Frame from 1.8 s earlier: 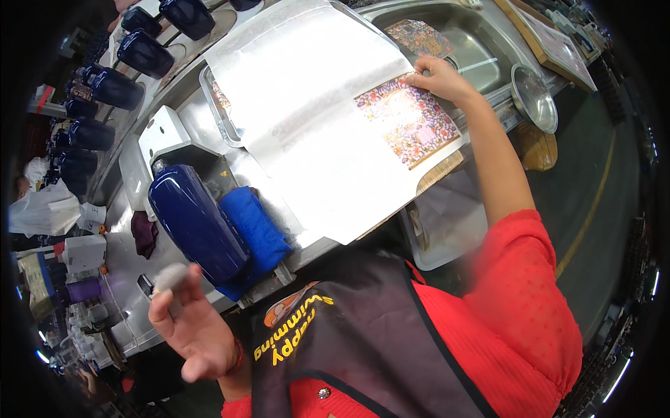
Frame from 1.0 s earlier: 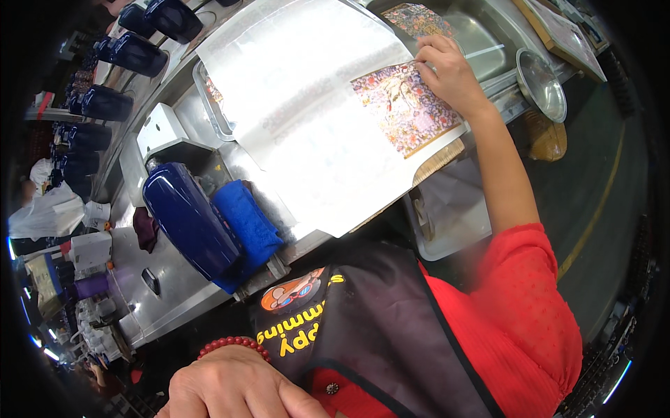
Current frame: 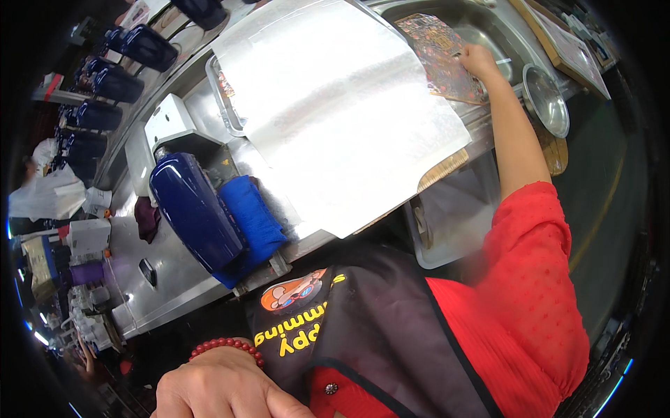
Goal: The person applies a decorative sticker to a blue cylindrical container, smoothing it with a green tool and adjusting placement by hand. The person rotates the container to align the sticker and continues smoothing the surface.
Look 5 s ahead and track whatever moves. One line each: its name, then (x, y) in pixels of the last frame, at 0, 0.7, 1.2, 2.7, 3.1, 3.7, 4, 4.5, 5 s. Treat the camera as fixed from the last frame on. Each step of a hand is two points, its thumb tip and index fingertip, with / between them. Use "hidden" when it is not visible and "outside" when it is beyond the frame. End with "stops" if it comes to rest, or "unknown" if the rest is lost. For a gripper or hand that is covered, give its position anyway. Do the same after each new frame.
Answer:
colorful floral decal sheet: (444, 65) (456, 47) (271, 79) (191, 248) (206, 215) (199, 213) (202, 214) (200, 213) (206, 208)
green squeegee card: hidden hidden hidden (222, 156) (240, 138) hidden hidden hidden hidden
left hand: outside (131, 416)/outside (219, 270)/(166, 232) (153, 221)/(155, 223) (161, 192)/(166, 196) (153, 199)/(149, 186) (211, 234)/(172, 192) (222, 249)/(170, 202) (254, 251)/(197, 226)
right hand: (460, 53)/(464, 54) (470, 21)/(474, 20) (305, 1)/outside (199, 175)/(211, 171) (217, 150)/(227, 151) (217, 140)/(209, 121) (231, 209)/(201, 168) (229, 207)/(209, 152) (222, 214)/(194, 162)

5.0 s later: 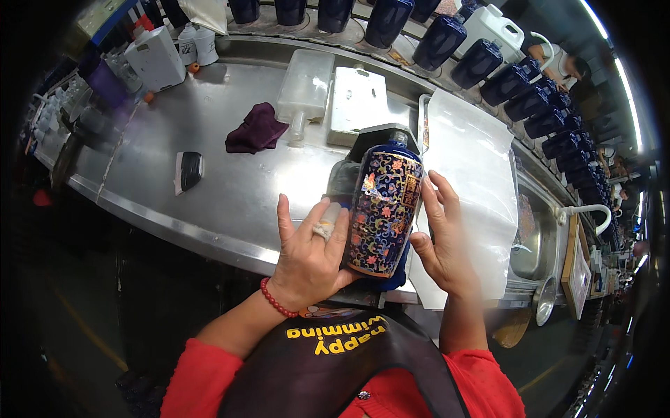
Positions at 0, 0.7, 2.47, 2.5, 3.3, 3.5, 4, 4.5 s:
left hand: (363, 270)/(343, 210) (386, 264)/(381, 205) (393, 237)/(378, 165) (397, 233)/(381, 162) (375, 239)/(355, 163) (372, 281)/(348, 194) (372, 270)/(348, 196) (375, 270)/(351, 197)
right hand: (402, 236)/(419, 181) (398, 229)/(401, 173) (399, 221)/(400, 166) (399, 221)/(399, 167) (401, 221)/(410, 166) (394, 238)/(404, 178) (387, 256)/(399, 198) (381, 261)/(399, 198)

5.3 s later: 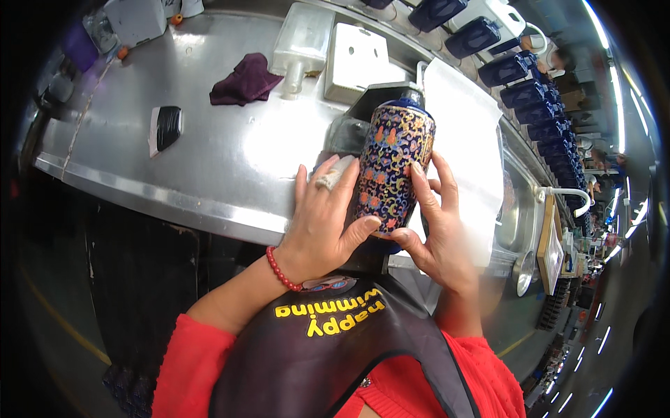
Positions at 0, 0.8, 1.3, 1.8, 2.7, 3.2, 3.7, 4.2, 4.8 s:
dark blue bottle: (394, 167) (394, 169) (393, 169) (388, 167) (384, 166) (388, 169) (389, 170) (384, 167) (380, 164)
colorful floral decal sheet: (394, 171) (394, 173) (393, 174) (387, 172) (383, 169) (386, 174) (387, 175) (382, 171) (378, 168)
green squeegee card: hidden hidden hidden hidden hidden hidden hidden (423, 214) (405, 224)
left hand: (380, 226)/(352, 161) (394, 207)/(383, 140) (397, 201)/(379, 124) (373, 242)/(365, 148) (371, 226)/(370, 143) (381, 192)/(366, 109) (383, 193)/(366, 109) (360, 241)/(385, 152) (347, 232)/(372, 203)
right hand: (387, 230)/(409, 166) (401, 203)/(419, 147) (403, 203)/(422, 148) (411, 210)/(427, 166) (373, 252)/(389, 211) (396, 187)/(416, 139) (404, 177)/(419, 132) (399, 222)/(425, 173) (367, 253)/(395, 209)

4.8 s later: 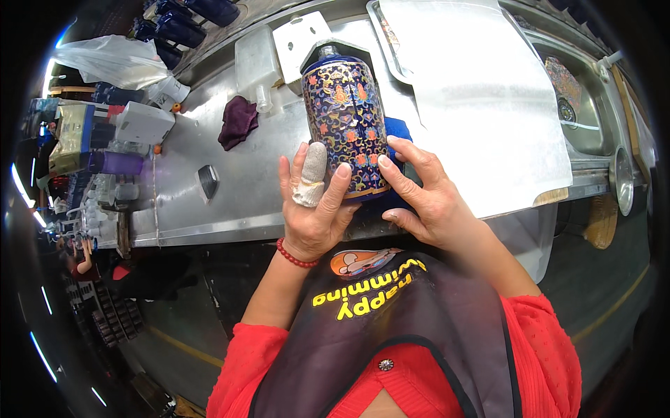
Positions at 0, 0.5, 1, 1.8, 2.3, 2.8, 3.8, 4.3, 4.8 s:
left hand: (357, 201)/(352, 166) (352, 198)/(372, 179) (351, 192)/(317, 133) (341, 132)/(318, 81) (348, 134)/(322, 79) (351, 139)/(324, 76) stops
right hand: (387, 215)/(378, 161) (388, 214)/(378, 161) (387, 216)/(377, 161) (375, 162)/(372, 95) (367, 164)/(359, 79) (366, 164)/(358, 77) (363, 153)/(357, 73) (362, 146)/(355, 73) (361, 145)/(352, 74)

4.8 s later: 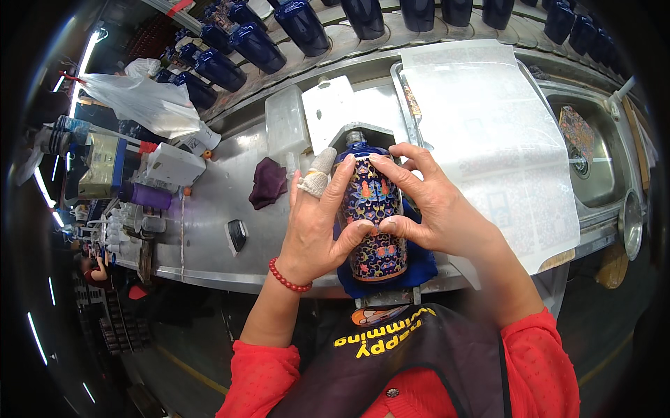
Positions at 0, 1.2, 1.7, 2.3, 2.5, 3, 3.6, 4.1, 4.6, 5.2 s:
green squeegee card: hidden hidden (421, 222) (425, 224) (442, 203) (382, 226) (415, 210) (413, 210) stops
right hand: (381, 229)/(376, 161) (390, 225)/(385, 158) (396, 239)/(394, 175) (399, 241)/(402, 174) (429, 209)/(426, 171) (379, 234)/(380, 219) (411, 186)/(409, 188) (410, 189)/(408, 191) stops

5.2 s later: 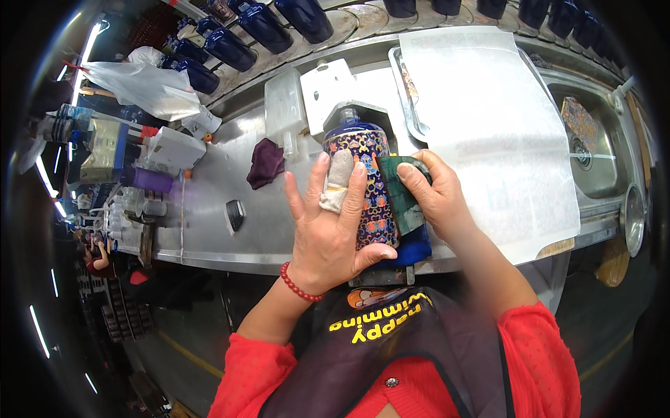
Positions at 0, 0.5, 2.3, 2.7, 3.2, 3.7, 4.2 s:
green squeegee card: (403, 190) (411, 172) (348, 108) (410, 152) (405, 157) (375, 165) (378, 262)
left hand: (398, 256)/(361, 167) (396, 263)/(368, 184) (377, 268)/(329, 193) (382, 213)/(345, 141) (399, 208)/(355, 134) (377, 253)/(321, 175) (375, 239)/(317, 183)
right hand: (400, 167)/(400, 172) (405, 149)/(408, 153) (367, 104)/(369, 90) (403, 131)/(401, 131) (402, 136)/(401, 137) (387, 176)/(379, 159) (396, 251)/(383, 244)

